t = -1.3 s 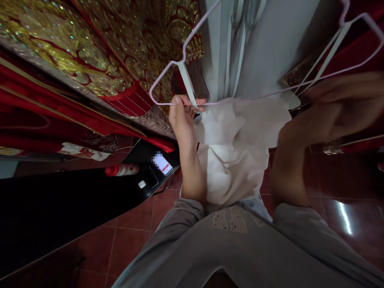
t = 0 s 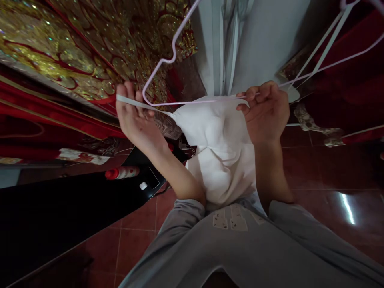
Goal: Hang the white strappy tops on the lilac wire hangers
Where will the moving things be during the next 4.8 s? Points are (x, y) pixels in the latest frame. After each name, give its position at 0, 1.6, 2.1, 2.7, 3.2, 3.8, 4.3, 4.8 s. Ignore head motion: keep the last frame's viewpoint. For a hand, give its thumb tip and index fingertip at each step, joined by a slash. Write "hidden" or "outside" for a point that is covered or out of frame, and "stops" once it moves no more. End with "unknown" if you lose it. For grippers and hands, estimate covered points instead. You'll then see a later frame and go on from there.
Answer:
lilac wire hanger: (255, 42) (241, 41) (242, 43) (249, 40) (248, 41) (254, 38) (255, 41) (244, 42)
white strappy top: (222, 148) (230, 145) (232, 146) (228, 147) (225, 147) (227, 148) (228, 148) (229, 145)
left hand: (123, 104)/(123, 88) (154, 94)/(165, 99) (158, 94)/(168, 100) (158, 97)/(168, 96) (131, 103)/(114, 90) (160, 69)/(152, 65) (140, 70)/(137, 61) (158, 86)/(171, 99)

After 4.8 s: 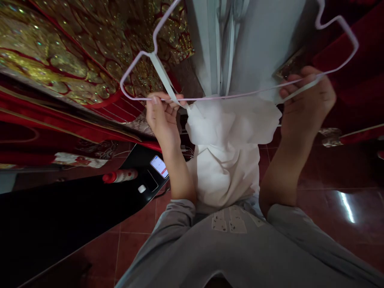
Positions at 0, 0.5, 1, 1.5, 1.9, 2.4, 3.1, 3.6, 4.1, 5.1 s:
lilac wire hanger: (240, 44) (235, 34) (235, 34) (242, 33) (245, 42) (249, 36) (231, 33) (234, 32) (232, 30) (253, 33)
left hand: (153, 89)/(167, 102) (151, 89)/(167, 102) (155, 89)/(169, 101) (164, 93)/(178, 101) (174, 109)/(183, 113) (118, 105)/(122, 88) (165, 92)/(174, 99) (170, 93)/(178, 98) (168, 91)/(177, 98) (166, 109)/(163, 101)
right hand: (308, 71)/(305, 72) (325, 33)/(319, 39) (308, 56)/(329, 10) (253, 87)/(247, 86) (252, 84)/(247, 95) (252, 87)/(247, 98) (289, 92)/(293, 88) (285, 82)/(283, 93) unknown

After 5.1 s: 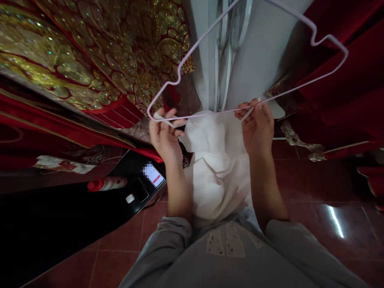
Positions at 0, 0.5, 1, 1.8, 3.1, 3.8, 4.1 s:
lilac wire hanger: (247, 62) (243, 65) (239, 68) (225, 69) (237, 72) (229, 72) (237, 70)
white strappy top: (219, 164) (217, 165) (217, 162) (226, 159) (217, 161) stops
left hand: (165, 119)/(163, 111) (168, 95)/(163, 81) (159, 103)/(168, 108) (170, 104)/(178, 110) (181, 116)/(185, 121) (52, 91)/(92, 47) (104, 122)/(111, 86)
right hand: (258, 101)/(250, 109) (256, 103)/(247, 112) (250, 106)/(242, 111) (340, 80)/(365, 77) (262, 109)/(258, 116) (255, 110)/(255, 114) (259, 109)/(258, 114)

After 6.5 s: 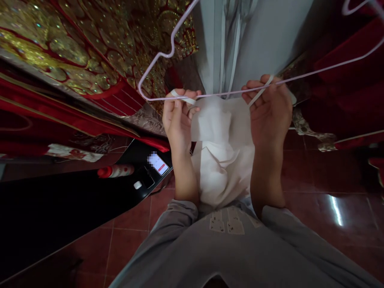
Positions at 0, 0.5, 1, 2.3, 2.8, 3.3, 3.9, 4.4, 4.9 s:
lilac wire hanger: (255, 40) (256, 47) (262, 39) (249, 39) (247, 42) (250, 40) (268, 37) (263, 34) (258, 36)
left hand: (177, 99)/(182, 96) (142, 111)/(126, 93) (177, 72)/(160, 61) (141, 84)/(166, 111) (141, 80)/(167, 109) (141, 82)/(170, 108) (187, 104)/(194, 119) (101, 97)/(131, 87) (174, 92)/(180, 101)
right hand: (271, 81)/(262, 85) (276, 86)/(273, 91) (278, 83)/(269, 92) unknown

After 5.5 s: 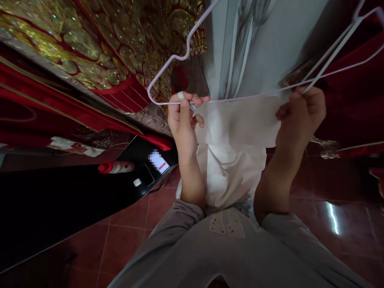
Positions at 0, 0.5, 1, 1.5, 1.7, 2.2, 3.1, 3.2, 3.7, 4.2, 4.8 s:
lilac wire hanger: (264, 44) (264, 43) (266, 43) (271, 44) (275, 41) (281, 37) (278, 39) (274, 39) (263, 40) (251, 38) (252, 40)
left hand: (184, 94)/(190, 100) (182, 92)/(188, 100) (181, 92)/(187, 99) (168, 102)/(170, 92) (149, 106)/(145, 100) (164, 87)/(146, 73) (159, 83)/(167, 80) (172, 84)/(181, 88) (177, 86)/(180, 91) (169, 85)/(175, 91) (169, 86)/(174, 92)

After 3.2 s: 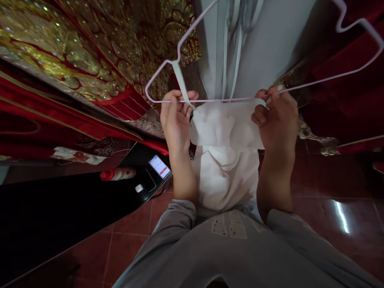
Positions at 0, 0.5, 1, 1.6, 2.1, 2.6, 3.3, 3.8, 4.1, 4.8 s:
lilac wire hanger: (261, 46) (250, 49) (238, 48) (240, 50) (244, 51) (249, 54) (257, 51) (254, 50) (251, 51) (248, 52)
left hand: (168, 92)/(177, 96) (173, 94)/(176, 98) (165, 94)/(171, 99) (165, 95)/(171, 100) (168, 94)/(172, 101) (174, 96)/(177, 103) (197, 119)/(198, 116) (115, 98)/(125, 57) (99, 87)/(112, 44) (163, 100)/(171, 98)
right hand: (272, 91)/(267, 99) (326, 97)/(328, 76) (353, 67)/(366, 55) (318, 60)/(338, 47) (310, 66)/(316, 38) unknown

